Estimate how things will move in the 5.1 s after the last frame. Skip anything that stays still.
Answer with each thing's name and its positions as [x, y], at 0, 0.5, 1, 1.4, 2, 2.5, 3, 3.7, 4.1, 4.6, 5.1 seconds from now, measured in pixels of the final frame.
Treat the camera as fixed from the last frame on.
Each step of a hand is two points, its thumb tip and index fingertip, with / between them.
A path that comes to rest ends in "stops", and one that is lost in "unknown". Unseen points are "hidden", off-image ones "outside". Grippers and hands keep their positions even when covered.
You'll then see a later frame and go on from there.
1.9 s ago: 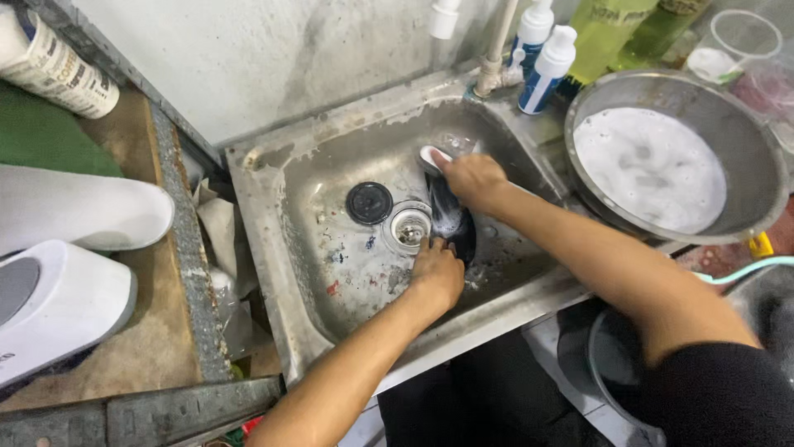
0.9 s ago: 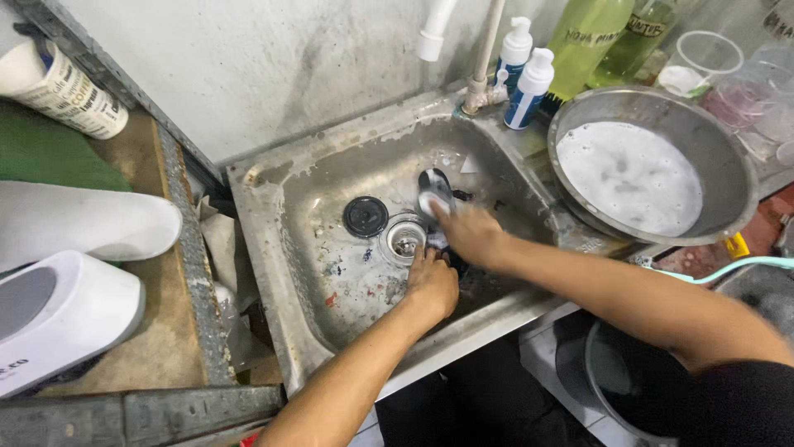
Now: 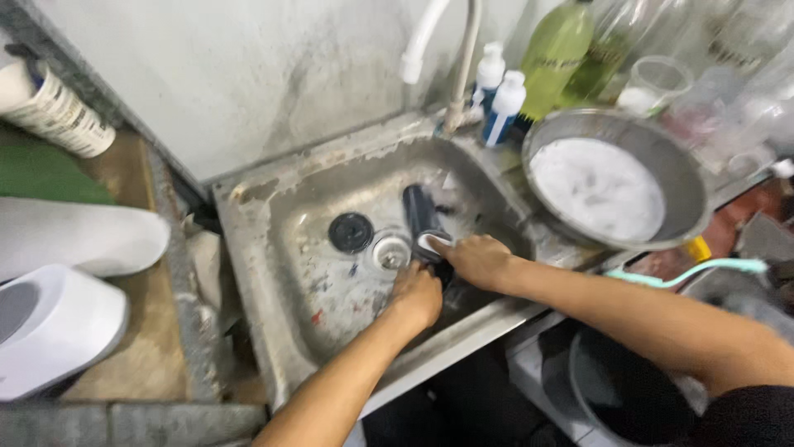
black shoe insole: [427, 232] [427, 236] [425, 229] [420, 211] [410, 187] [414, 202] [418, 207] [414, 212] [418, 212] [408, 171] [391, 163]
white long-handled scrub brush: [468, 258] [474, 234] [477, 227] stops
left hand: [445, 290]/[435, 282] [444, 291]/[432, 282] [438, 293]/[433, 269] [416, 253]/[414, 236] [385, 152]/[399, 138] [403, 168]/[394, 143] [404, 170]/[408, 166] [404, 172]/[407, 170] [399, 167]/[398, 164] [393, 166]/[385, 172] [374, 157]/[378, 154]
right hand: [458, 260]/[433, 248] [461, 238]/[447, 231] [461, 125]/[470, 104] [465, 157]/[471, 152] [400, 224]/[406, 173] [409, 179]/[420, 196] [414, 170]/[427, 197] [407, 185]/[423, 203] [422, 160]/[429, 188] [396, 185]/[394, 194] [392, 212]/[383, 216]

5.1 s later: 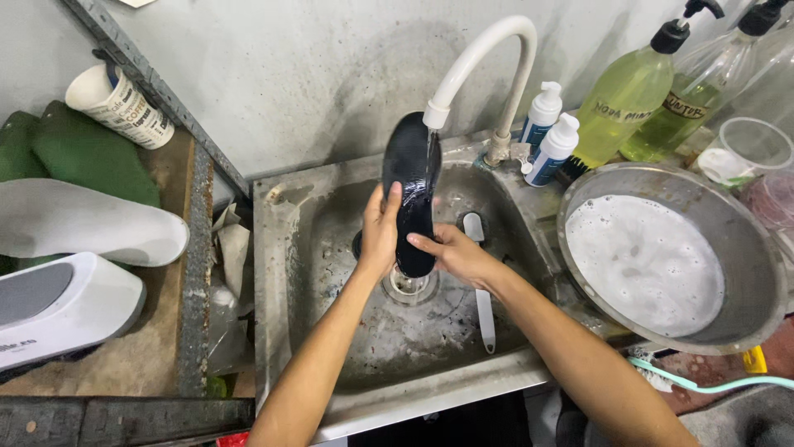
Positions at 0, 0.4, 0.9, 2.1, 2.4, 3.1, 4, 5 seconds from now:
black shoe insole: [413, 195] [411, 208] [413, 192] [421, 206] [421, 208] [426, 214] [415, 214] [399, 192]
left hand: [396, 188]/[402, 184] [417, 196]/[421, 201] [420, 199]/[422, 208] [419, 132]/[425, 176] [422, 140]/[429, 180] [436, 145]/[445, 159] [411, 165]/[409, 178] [393, 184]/[408, 201]
right hand: [405, 246]/[398, 245] [405, 262]/[405, 253] [399, 263]/[408, 263] [441, 207]/[414, 264] [437, 210]/[413, 266] [431, 210]/[409, 264] [398, 231]/[398, 258] [402, 258]/[418, 241]

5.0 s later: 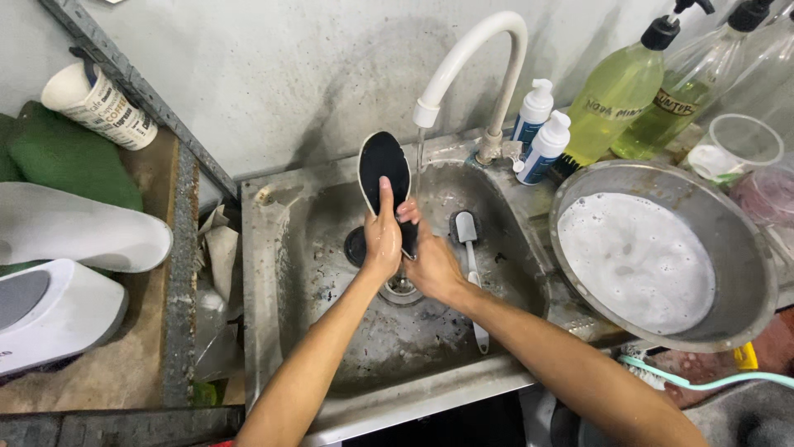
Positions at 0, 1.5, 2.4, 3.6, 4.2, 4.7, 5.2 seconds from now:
black shoe insole: [393, 192] [431, 216] [422, 232] [420, 220] [403, 196] [427, 230] [411, 241]
left hand: [388, 185]/[403, 201] [426, 198]/[431, 191] [402, 246]/[409, 231] [427, 248]/[409, 190] [395, 181]/[409, 192] [435, 196]/[449, 226] [405, 212]/[418, 240]
right hand: [397, 260]/[413, 242] [424, 237]/[438, 197] [435, 254]/[423, 223] [430, 245]/[441, 213] [393, 263]/[415, 227] [393, 280]/[398, 249] [403, 281]/[428, 265]

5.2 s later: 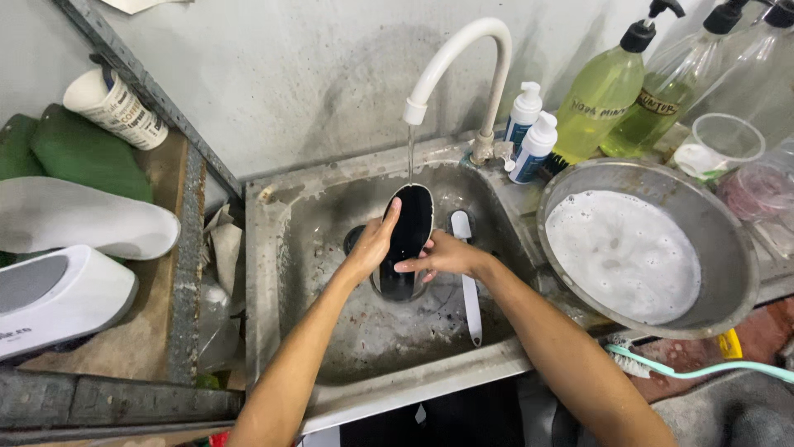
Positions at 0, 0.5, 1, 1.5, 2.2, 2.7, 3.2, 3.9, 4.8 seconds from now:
black shoe insole: [406, 240] [410, 241] [437, 213] [431, 202] [415, 229] [415, 219] [423, 238] [415, 225] [408, 252]
left hand: [399, 211]/[413, 239] [426, 221]/[435, 239] [427, 242]/[431, 231] [414, 226]/[417, 218] [418, 235]/[416, 223] [422, 239]/[419, 241] [438, 256]/[441, 236] [433, 246]/[430, 238] [408, 210]/[428, 217]
right hand: [398, 278]/[422, 262] [429, 205]/[425, 211] [483, 173]/[474, 182] [475, 178]/[473, 181] [416, 236]/[427, 217] [420, 216]/[438, 196] [438, 196]/[439, 215] [421, 208]/[441, 185] [407, 221]/[406, 212]

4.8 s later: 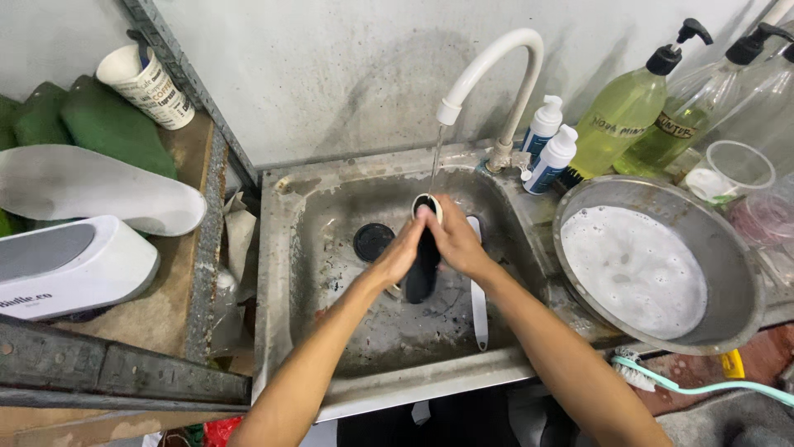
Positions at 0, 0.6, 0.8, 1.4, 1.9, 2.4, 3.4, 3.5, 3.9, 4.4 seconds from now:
black shoe insole: [424, 250] [428, 217] [427, 216] [448, 213] [447, 212] [434, 232] [414, 193] [410, 191] [402, 192] [408, 200]
left hand: [431, 207]/[447, 216] [430, 222]/[438, 235] [432, 225]/[436, 228] [448, 219]/[445, 242] [428, 218]/[434, 248] [463, 251]/[450, 254] [435, 204]/[430, 196] [427, 211]/[416, 205] [432, 221]/[408, 195] [416, 215]/[405, 199]
right hand: [424, 219]/[423, 210] [430, 193]/[430, 220] [432, 193]/[430, 218] [493, 173]/[481, 192] [487, 176]/[477, 198] [445, 193]/[446, 192] [417, 209]/[423, 221] [421, 210]/[425, 221] [427, 207]/[437, 221] [430, 215]/[444, 220]

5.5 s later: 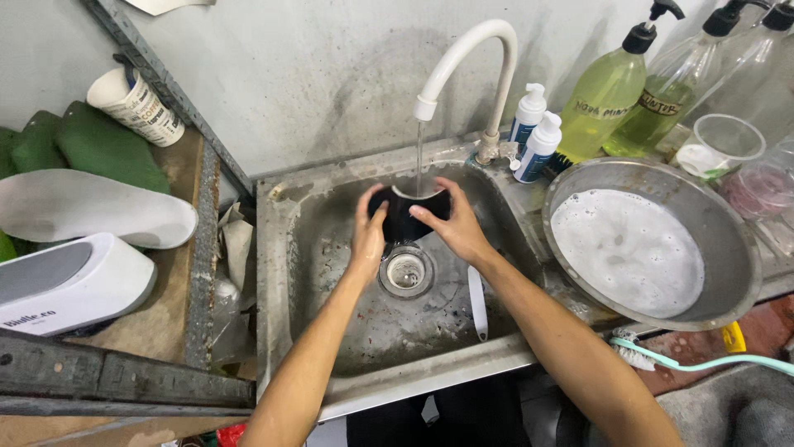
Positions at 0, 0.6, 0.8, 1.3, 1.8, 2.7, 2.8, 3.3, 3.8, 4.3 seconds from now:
black shoe insole: [407, 215] [417, 213] [421, 213] [451, 204] [455, 205] [425, 217] [422, 216] [410, 228] [416, 209] [418, 206]
left hand: [388, 208]/[383, 189] [384, 195]/[392, 208] [383, 199]/[395, 211] [418, 181]/[431, 174] [425, 177]/[434, 202] [454, 196]/[445, 213] [449, 198]/[438, 222] [431, 204]/[423, 237] [413, 187]/[411, 209] [406, 177]/[405, 184]
right hand: [410, 216]/[433, 185] [426, 201]/[453, 199] [433, 197]/[460, 197] [476, 171]/[482, 191] [480, 170]/[483, 190] [455, 180]/[463, 199] [451, 180]/[454, 205] [446, 189]/[444, 224] [443, 184]/[443, 188] [405, 207]/[402, 216]

